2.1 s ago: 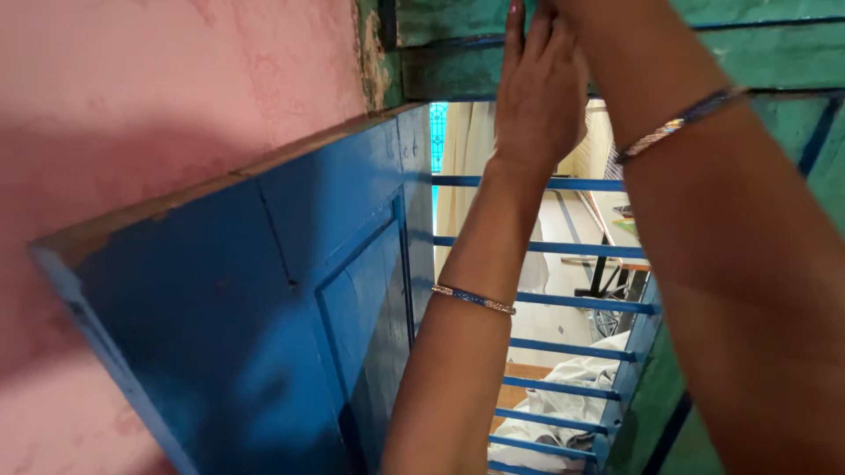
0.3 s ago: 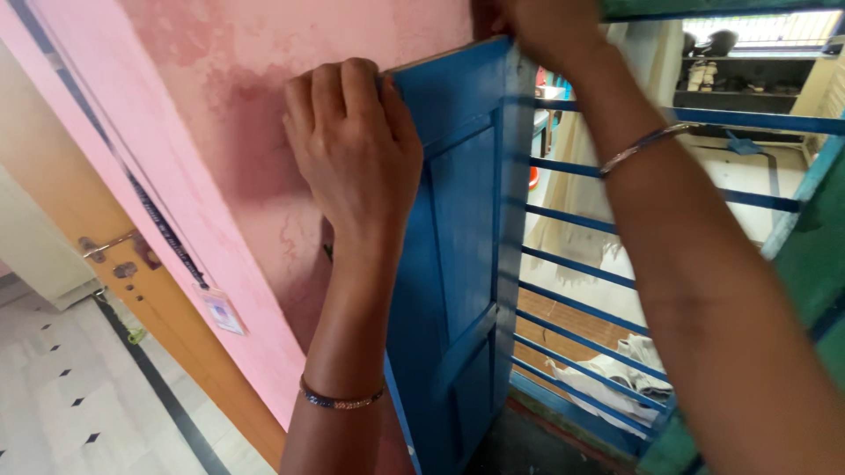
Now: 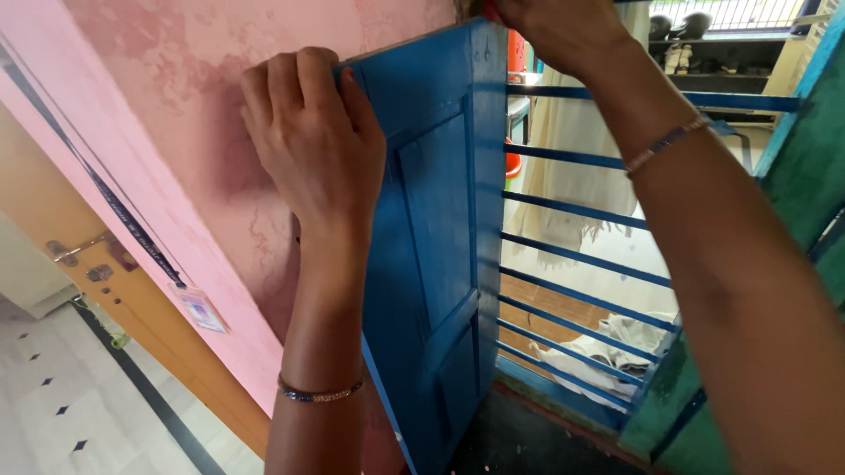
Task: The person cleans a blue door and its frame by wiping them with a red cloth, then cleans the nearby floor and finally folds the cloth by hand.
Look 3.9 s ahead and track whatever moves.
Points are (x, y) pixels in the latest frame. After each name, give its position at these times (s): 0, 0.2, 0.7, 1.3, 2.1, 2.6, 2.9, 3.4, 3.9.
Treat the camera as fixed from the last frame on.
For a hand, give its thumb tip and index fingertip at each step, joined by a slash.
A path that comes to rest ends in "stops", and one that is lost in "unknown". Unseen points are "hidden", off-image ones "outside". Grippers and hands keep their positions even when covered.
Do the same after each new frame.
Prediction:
red and yellow cloth: hidden (541, 42) (458, 42) (491, 57) (319, 110) (464, 57) (457, 69) (479, 189) (437, 168)
blue and green wooden door panel: (436, 251) (434, 255) (438, 274) (432, 269) (421, 265) (424, 261) (417, 266) (417, 265) (408, 262)
left hand: (338, 76)/(336, 71) (341, 75)/(336, 78) (353, 89)/(351, 87) (344, 88)/(338, 91) (260, 86)/(231, 68) (298, 92)/(301, 103) (293, 94)/(298, 109) (292, 101)/(293, 101) (274, 133)/(266, 139)

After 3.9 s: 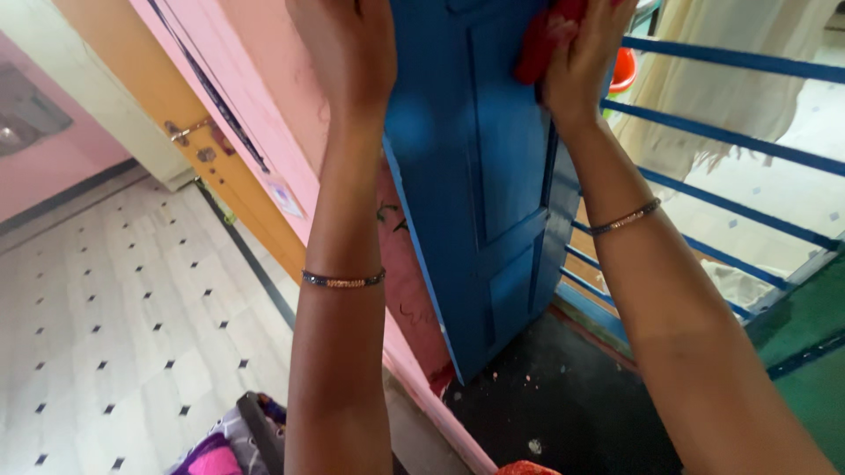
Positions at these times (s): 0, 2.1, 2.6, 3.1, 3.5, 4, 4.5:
red and yellow cloth: (545, 42) (466, 241) (518, 335) (547, 209) (527, 217) (479, 286) (521, 230)
blue and green wooden door panel: (488, 158) hidden hidden (437, 203) (433, 208) (444, 204) (468, 188)
right hand: (571, 23)/outside (452, 246)/(459, 238) (509, 317)/(517, 284) (578, 189)/(583, 173) (538, 199)/(555, 186) (498, 263)/(509, 252) (501, 236)/(535, 224)

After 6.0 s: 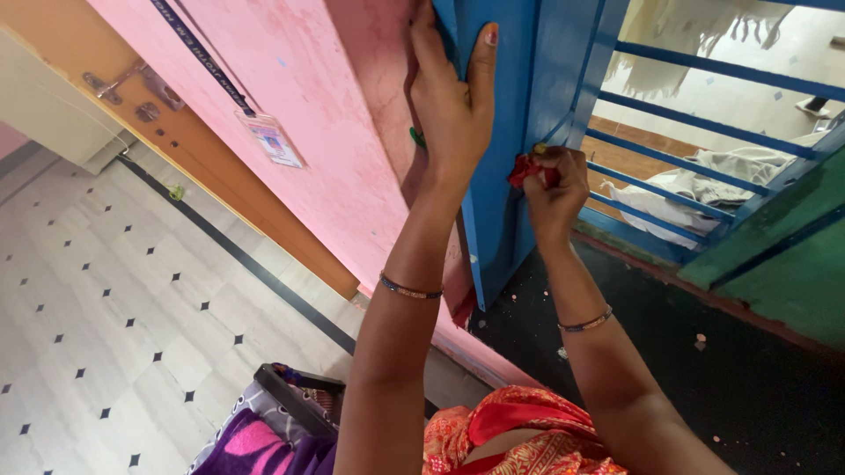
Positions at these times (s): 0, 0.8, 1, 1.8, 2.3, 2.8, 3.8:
red and yellow cloth: (532, 170) (541, 160) (520, 189) (453, 73) (483, 203) (499, 259) outside
blue and green wooden door panel: (532, 112) (522, 117) (529, 120) (476, 199) (504, 138) (548, 145) outside
left hand: (486, 32)/outside (485, 26)/outside (489, 26)/outside (438, 89)/(423, 36) (473, 60)/(427, 17) (512, 52)/outside outside
right hand: (535, 177)/(535, 161) (545, 162)/(549, 148) (514, 184)/(525, 173) (459, 90)/(474, 74) (467, 222)/(474, 217) (494, 269)/(494, 259) outside

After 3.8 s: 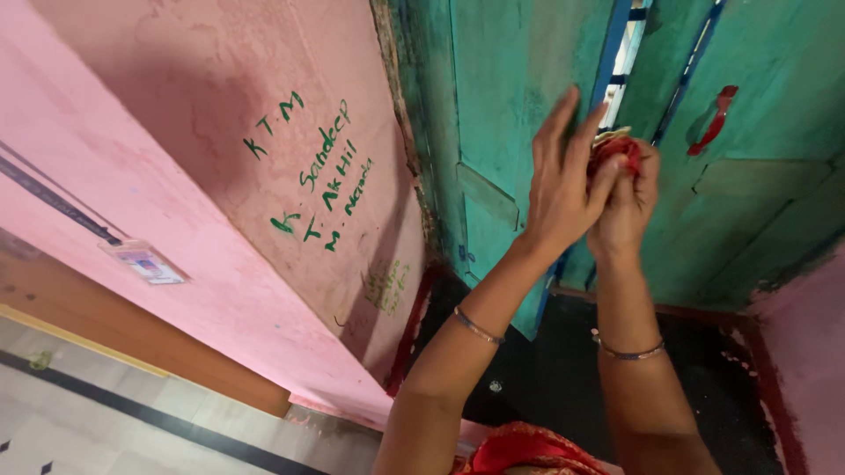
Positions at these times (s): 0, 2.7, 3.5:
red and yellow cloth: (615, 152) hidden outside
blue and green wooden door panel: (518, 106) (506, 1) (513, 31)
left hand: (617, 159)/(601, 107) outside outside
right hand: (625, 158)/(628, 141) (607, 31)/(608, 21) (634, 40)/(627, 19)

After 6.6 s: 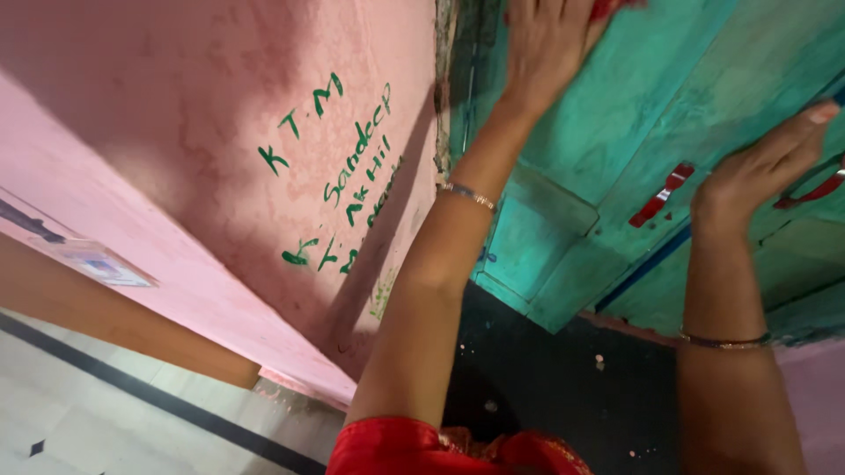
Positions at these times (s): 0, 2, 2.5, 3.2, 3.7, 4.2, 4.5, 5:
red and yellow cloth: (610, 7) hidden (592, 221) (533, 195) (610, 203) (609, 157) (608, 129) outside
blue and green wooden door panel: (607, 119) (595, 151) (590, 161) (596, 165) (614, 131) (672, 128) (668, 89) (668, 109)
right hand: (803, 125)/(778, 135) (820, 143)/(799, 101) (791, 170)/(827, 136) (812, 173)/(810, 137) (828, 138)/(789, 134) outside/(828, 110) outside/(810, 127) (723, 217)/(688, 200)

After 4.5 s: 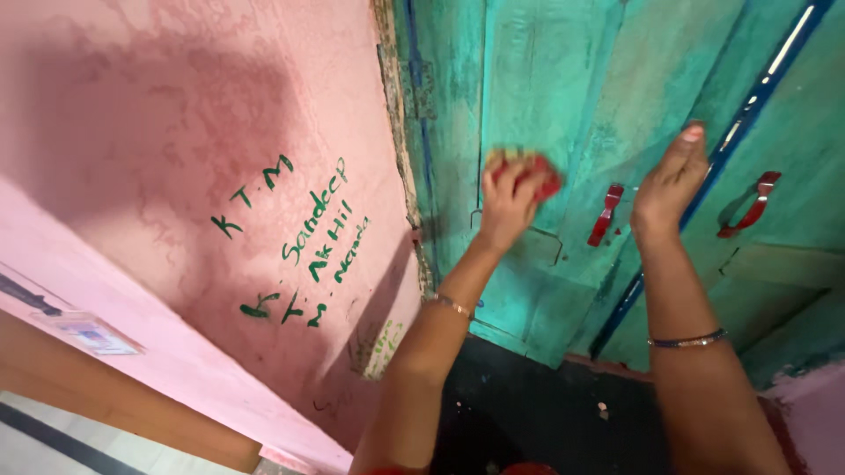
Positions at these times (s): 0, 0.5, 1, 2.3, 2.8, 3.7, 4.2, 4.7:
red and yellow cloth: (528, 174) (633, 59) (627, 153) (582, 292) (588, 222) (560, 271) (495, 277) (488, 229)
blue and green wooden door panel: (554, 139) (578, 150) (561, 139) (527, 171) (527, 171) (527, 171) (527, 171) (512, 175)
left hand: (534, 192)/(545, 176) (629, 95)/(636, 56) (647, 185)/(666, 158) (574, 281)/(566, 262) (568, 231)/(570, 221) (536, 277)/(524, 264) (513, 274)/(494, 262) (540, 239)/(519, 217)
right hand: (692, 129)/(668, 147) (648, 228)/(625, 219) (626, 251)/(622, 244) (587, 281)/(598, 265) (564, 232)/(586, 213) (545, 273)/(550, 265) (557, 295)/(565, 269) (558, 208)/(578, 194)

